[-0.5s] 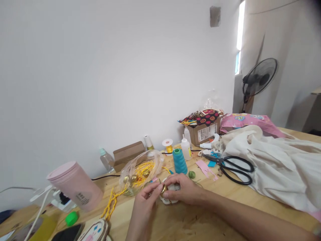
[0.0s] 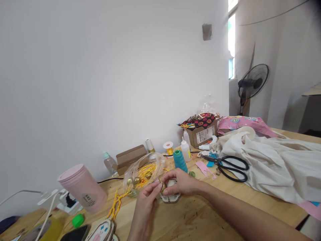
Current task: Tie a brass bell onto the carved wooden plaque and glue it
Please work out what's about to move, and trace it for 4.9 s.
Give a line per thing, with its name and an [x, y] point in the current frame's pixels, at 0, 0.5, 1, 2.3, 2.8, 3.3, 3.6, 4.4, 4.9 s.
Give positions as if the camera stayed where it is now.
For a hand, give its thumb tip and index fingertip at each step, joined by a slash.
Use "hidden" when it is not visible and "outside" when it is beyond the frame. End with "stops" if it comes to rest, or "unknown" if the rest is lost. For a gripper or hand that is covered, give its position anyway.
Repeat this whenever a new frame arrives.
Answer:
left hand: [164, 184]/[163, 182] [164, 185]/[163, 182] [166, 185]/[165, 182] [163, 185]/[161, 184] [162, 186]/[162, 185] [159, 185]/[160, 185] [160, 189]/[160, 188] [162, 192]/[163, 191] [166, 190]/[167, 190]
right hand: [164, 194]/[160, 185] [166, 194]/[161, 182] [165, 194]/[161, 183] [168, 205]/[166, 200] [167, 198]/[164, 197] [165, 194]/[163, 194] [165, 197]/[163, 186] [166, 199]/[162, 185] [165, 196]/[164, 191]

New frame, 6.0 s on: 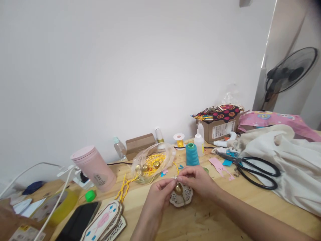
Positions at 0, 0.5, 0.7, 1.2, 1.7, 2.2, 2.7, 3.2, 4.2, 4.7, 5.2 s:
brass bell with cord: [179, 189] [176, 192] [178, 194] [179, 196] [179, 197] [179, 194] [179, 194] [179, 194] [175, 189] [173, 187] [172, 187]
left hand: [178, 180]/[180, 180] [178, 181]/[180, 180] [182, 184]/[184, 185] [182, 186]/[181, 193] [178, 185]/[179, 193] [174, 182]/[177, 190] [173, 180]/[177, 190] [176, 184]/[176, 184] [173, 183]/[172, 182] [171, 186]/[174, 185] [166, 183]/[171, 181]
right hand: [178, 178]/[177, 182] [178, 179]/[178, 182] [177, 181]/[177, 183] [177, 180]/[176, 187] [178, 183]/[175, 186] [177, 182]/[176, 186] [178, 184]/[176, 187] [177, 184]/[175, 187] [178, 196]/[172, 180] [174, 193]/[166, 175] [174, 194]/[167, 178]

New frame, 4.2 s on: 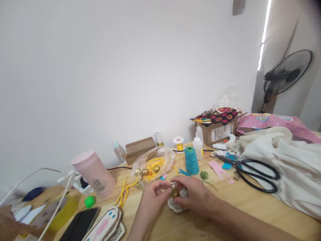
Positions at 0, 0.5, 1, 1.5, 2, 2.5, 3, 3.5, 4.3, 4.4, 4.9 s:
left hand: [173, 188]/[172, 186] [170, 191]/[173, 190] [165, 187]/[170, 186] [168, 190]/[171, 186] [169, 190]/[169, 187] [170, 191]/[170, 187] [169, 189]/[167, 185] [169, 187]/[168, 181] [171, 190]/[169, 184] [170, 189]/[169, 184] [169, 187]/[167, 181]
right hand: [177, 201]/[171, 184] [172, 197]/[164, 179] [173, 198]/[166, 182] [170, 193]/[167, 192] [172, 191]/[172, 194] [174, 188]/[173, 193] [174, 186]/[173, 191] [174, 185]/[173, 189] stops

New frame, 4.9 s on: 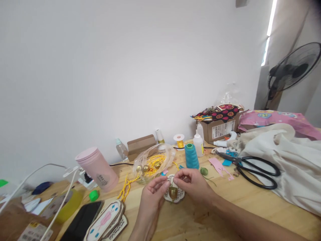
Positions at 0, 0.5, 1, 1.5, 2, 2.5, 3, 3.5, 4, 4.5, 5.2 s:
left hand: [168, 182]/[167, 177] [171, 184]/[168, 179] [172, 184]/[170, 179] [172, 184]/[170, 179] [161, 188]/[159, 173] [158, 180]/[160, 176] [170, 178]/[168, 169] [172, 182]/[169, 174] [171, 182]/[167, 175] [171, 182]/[168, 176] [173, 184]/[170, 177]
right hand: [174, 180]/[174, 184] [172, 181]/[175, 184] [171, 182]/[174, 184] [172, 188]/[171, 184] [172, 186]/[173, 181] [173, 185]/[172, 180] [175, 181]/[172, 178] [178, 181]/[173, 177] [177, 180]/[173, 177] [177, 181]/[173, 178] [175, 184]/[172, 180]

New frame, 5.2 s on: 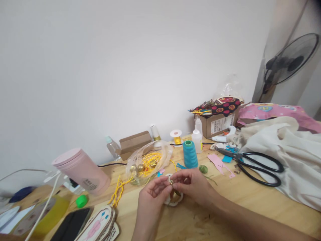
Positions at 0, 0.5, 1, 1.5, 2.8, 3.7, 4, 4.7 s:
brass bell with cord: [175, 195] [175, 195] [175, 196] [176, 195] [176, 195] [174, 197] [174, 196] [177, 202]
left hand: [171, 186]/[167, 178] [170, 185]/[166, 176] [171, 186]/[168, 176] [171, 185]/[169, 176] [174, 186]/[173, 177] [172, 184]/[173, 184] [170, 184]/[172, 183] [177, 190]/[178, 193]
right hand: [173, 186]/[169, 182] [172, 186]/[168, 180] [171, 187]/[168, 180] [172, 187]/[168, 182] [173, 179]/[172, 184] [172, 181]/[170, 188] [173, 181]/[171, 183] [172, 188]/[174, 190]

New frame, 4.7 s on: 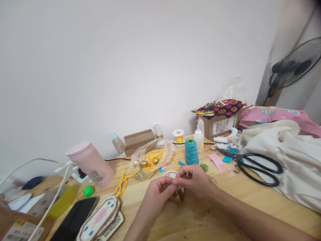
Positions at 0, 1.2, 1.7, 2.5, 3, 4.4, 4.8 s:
brass bell with cord: [179, 194] [178, 196] [179, 200] [181, 201] [181, 208] [180, 208] [178, 208]
left hand: [179, 183]/[179, 187] [174, 181]/[175, 184] [176, 186]/[179, 190] [175, 186]/[179, 191] [179, 193]/[182, 200] [175, 187]/[177, 190] [173, 184]/[178, 188]
right hand: [174, 181]/[175, 184] [173, 179]/[174, 181] [174, 186]/[174, 187] [174, 187]/[174, 188] [175, 197]/[173, 192] [174, 185]/[175, 187] [173, 183]/[172, 187]

